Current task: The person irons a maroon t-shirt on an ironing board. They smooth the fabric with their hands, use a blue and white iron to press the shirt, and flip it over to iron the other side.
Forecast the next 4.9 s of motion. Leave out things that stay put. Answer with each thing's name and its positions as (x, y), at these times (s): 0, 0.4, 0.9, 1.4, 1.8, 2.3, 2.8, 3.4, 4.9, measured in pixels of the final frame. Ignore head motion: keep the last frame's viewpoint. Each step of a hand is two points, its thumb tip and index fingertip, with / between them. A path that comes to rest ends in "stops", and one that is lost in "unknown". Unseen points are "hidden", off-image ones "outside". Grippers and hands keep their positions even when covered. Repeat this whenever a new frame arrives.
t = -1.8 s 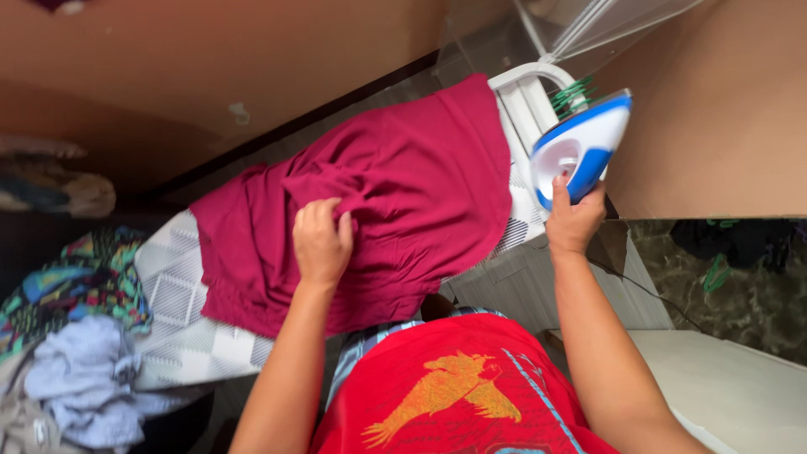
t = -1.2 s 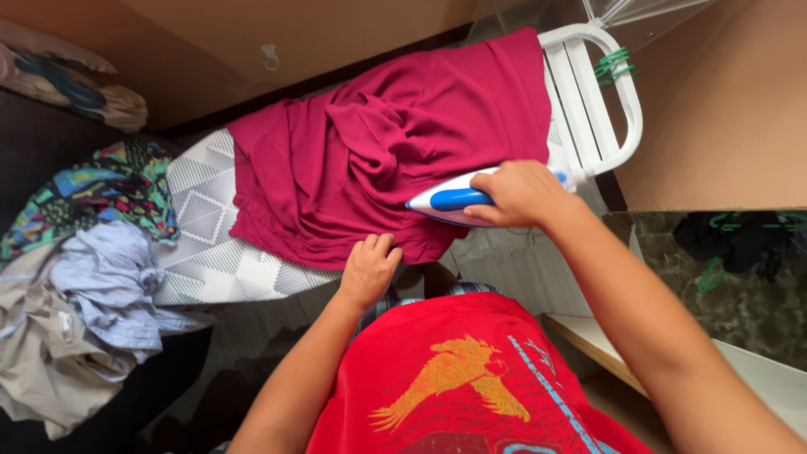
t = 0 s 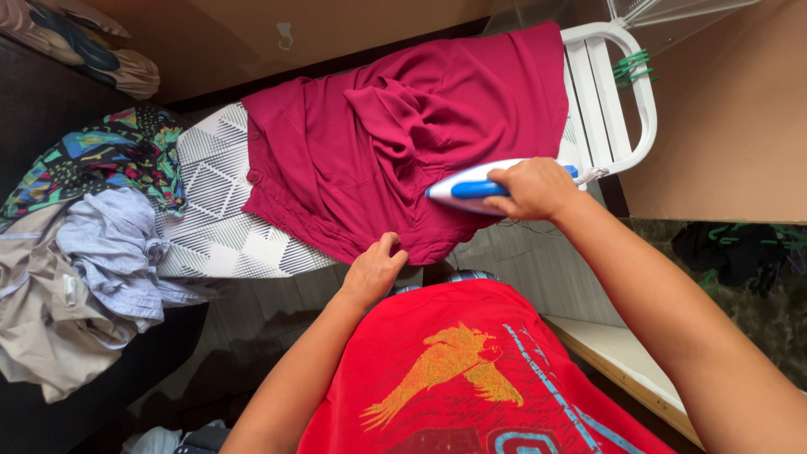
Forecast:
blue and white iron: (492, 188) (484, 187) (474, 180) (448, 157) (460, 156) (473, 158) (473, 145) (464, 136) (454, 158)
maroon t-shirt: (403, 143) (403, 139) (401, 134) (399, 129) (400, 127) (398, 120) (404, 121) (398, 128) (392, 134)
left hand: (395, 265)/(400, 256) (392, 185)/(380, 177) (381, 138)/(374, 133) (375, 134)/(364, 137) (366, 134)/(356, 134) (412, 114)/(414, 86) (409, 96)/(400, 90) (407, 104)/(400, 93) (375, 122)/(356, 114)
right hand: (488, 204)/(498, 184) (478, 205)/(485, 185) (461, 194)/(475, 177) (436, 164)/(453, 151) (445, 162)/(461, 147) (462, 171)/(477, 155) (463, 157)/(481, 144) (453, 146)/(470, 132) (445, 171)/(462, 157)

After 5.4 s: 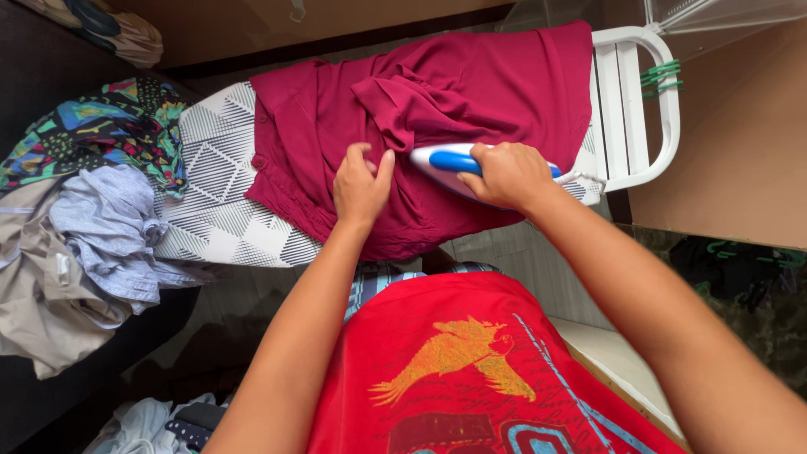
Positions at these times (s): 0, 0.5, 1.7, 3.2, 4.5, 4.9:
blue and white iron: (474, 168) (487, 198) (477, 209) (508, 187) (527, 193) (515, 179)
left hand: (390, 157)/(368, 151) (379, 266)/(381, 233) (364, 267)/(372, 238) (364, 264)/(370, 241) (384, 245)/(396, 215) (381, 248)/(394, 214)
right hand: (464, 178)/(479, 161) (485, 229)/(492, 207) (469, 235)/(483, 217) (507, 209)/(513, 188) (522, 217)/(532, 197) (507, 189)/(521, 168)

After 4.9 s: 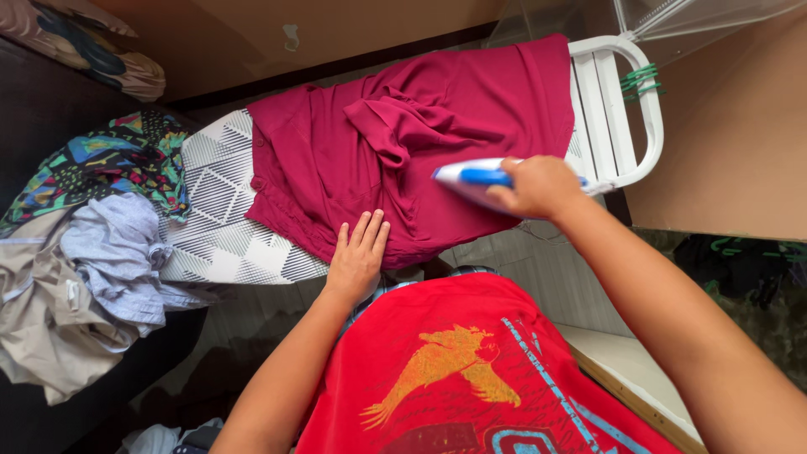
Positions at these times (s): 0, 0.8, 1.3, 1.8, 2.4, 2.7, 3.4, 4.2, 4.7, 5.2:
blue and white iron: (498, 182) (475, 177) (493, 165) (476, 161) (487, 154) (470, 164) (463, 194) (445, 213) (503, 207) (471, 190)
left hand: (373, 256)/(384, 222) (385, 265)/(386, 217) (415, 121)/(405, 85) (406, 108)/(402, 95) (373, 146)/(379, 114) (373, 146)/(379, 119) (389, 146)/(373, 125) (384, 151)/(382, 126) (414, 193)/(413, 160) (407, 179)/(412, 153)
right hand: (491, 192)/(504, 171) (463, 187)/(477, 170) (480, 174)/(497, 155) (463, 172)/(481, 158) (476, 163)/(490, 148) (459, 177)/(474, 161) (451, 199)/(473, 188) (433, 211)/(455, 202) (498, 199)/(524, 197) (461, 194)/(483, 180)

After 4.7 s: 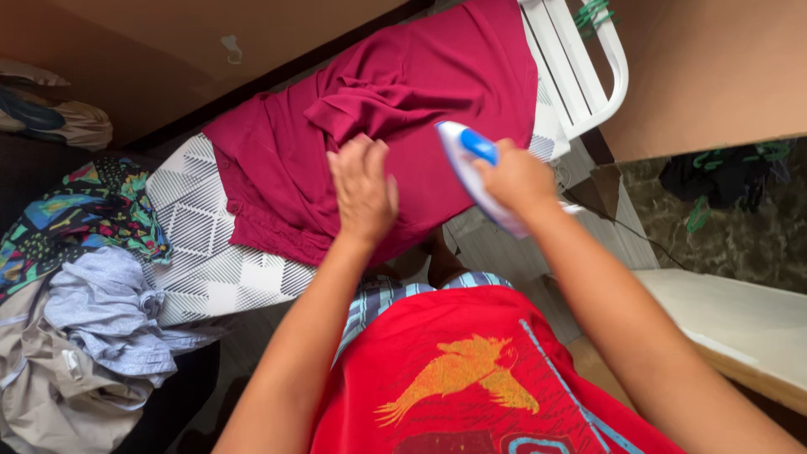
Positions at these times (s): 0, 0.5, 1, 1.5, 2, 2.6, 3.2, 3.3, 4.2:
blue and white iron: (484, 173) (448, 163) (467, 142) (460, 117) (464, 134) (478, 130) (456, 116) (454, 123) (444, 132)
maroon t-shirt: (375, 141) (375, 141) (375, 127) (369, 132) (368, 129) (373, 128) (373, 132) (371, 134) (368, 124)
left hand: (391, 179)/(381, 146) (380, 166)/(379, 138) (401, 85)/(393, 71) (390, 71)/(398, 66) (417, 77)/(414, 68) (413, 71)/(413, 53) (362, 82)/(371, 69) (356, 85)/(368, 70) (363, 80)/(370, 57)
right hand: (478, 166)/(503, 158) (439, 169)/(458, 150) (455, 151)/(472, 134) (452, 116)/(473, 109) (451, 140)/(472, 132) (465, 126)/(487, 120) (449, 119)/(469, 111) (450, 123)/(467, 111) (435, 139)/(456, 126)

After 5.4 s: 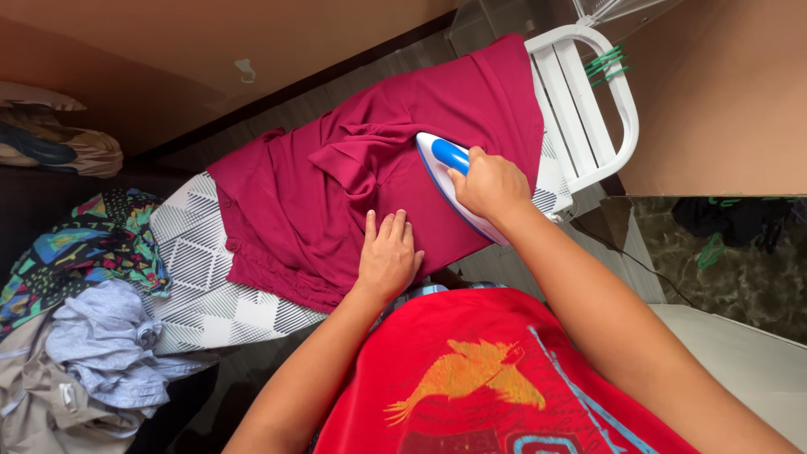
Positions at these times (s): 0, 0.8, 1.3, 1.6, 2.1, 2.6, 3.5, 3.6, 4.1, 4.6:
blue and white iron: (460, 178) (449, 208) (445, 251) (487, 241) (527, 212) (514, 204) (483, 183) (484, 183) (464, 194) (447, 208)
left hand: (421, 253)/(407, 222) (377, 276)/(365, 257) (389, 335)/(379, 299) (391, 324)/(390, 291) (419, 293)/(417, 264) (426, 166)/(415, 147) (387, 266)/(376, 245) (378, 282)/(364, 264) (353, 332)/(340, 308) (350, 334)/(341, 311)
right hand: (454, 172)/(478, 166) (436, 215)/(453, 196) (433, 253)/(453, 237) (478, 232)/(503, 227) (518, 203)/(543, 196) (506, 205)/(528, 193) (475, 183)/(495, 171) (474, 182)/(494, 170) (458, 199)/(473, 177) (436, 211)/(450, 189)

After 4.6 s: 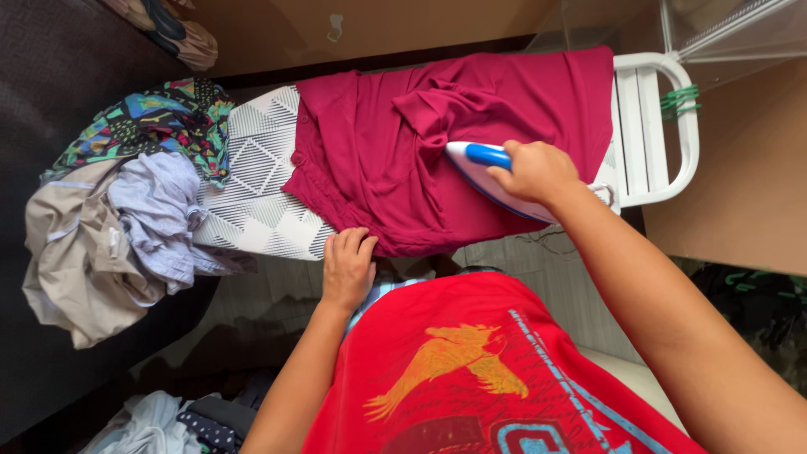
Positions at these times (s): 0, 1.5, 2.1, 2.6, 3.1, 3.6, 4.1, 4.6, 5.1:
blue and white iron: (502, 174) (568, 212) (571, 211) (556, 227) (547, 223) (571, 220) (702, 154) (695, 127) (701, 131)
maroon t-shirt: (448, 145) (449, 141) (448, 130) (459, 139) (459, 139) (459, 139) (473, 124) (485, 118) (490, 118)
left hand: (372, 264)/(374, 237) (375, 244)/(373, 236) (347, 216)/(342, 208) (443, 239)/(455, 224) (442, 241)/(445, 236) (447, 239)/(446, 231) (511, 216)/(509, 209) (531, 189)/(524, 183) (529, 189)/(522, 181)
right hand: (492, 172)/(509, 158) (571, 192)/(594, 199) (569, 206)/(584, 200) (545, 242)/(561, 225) (539, 240)/(552, 221) (560, 235)/(575, 215) (708, 177)/(730, 163) (676, 155)/(697, 145) (678, 151)/(707, 142)

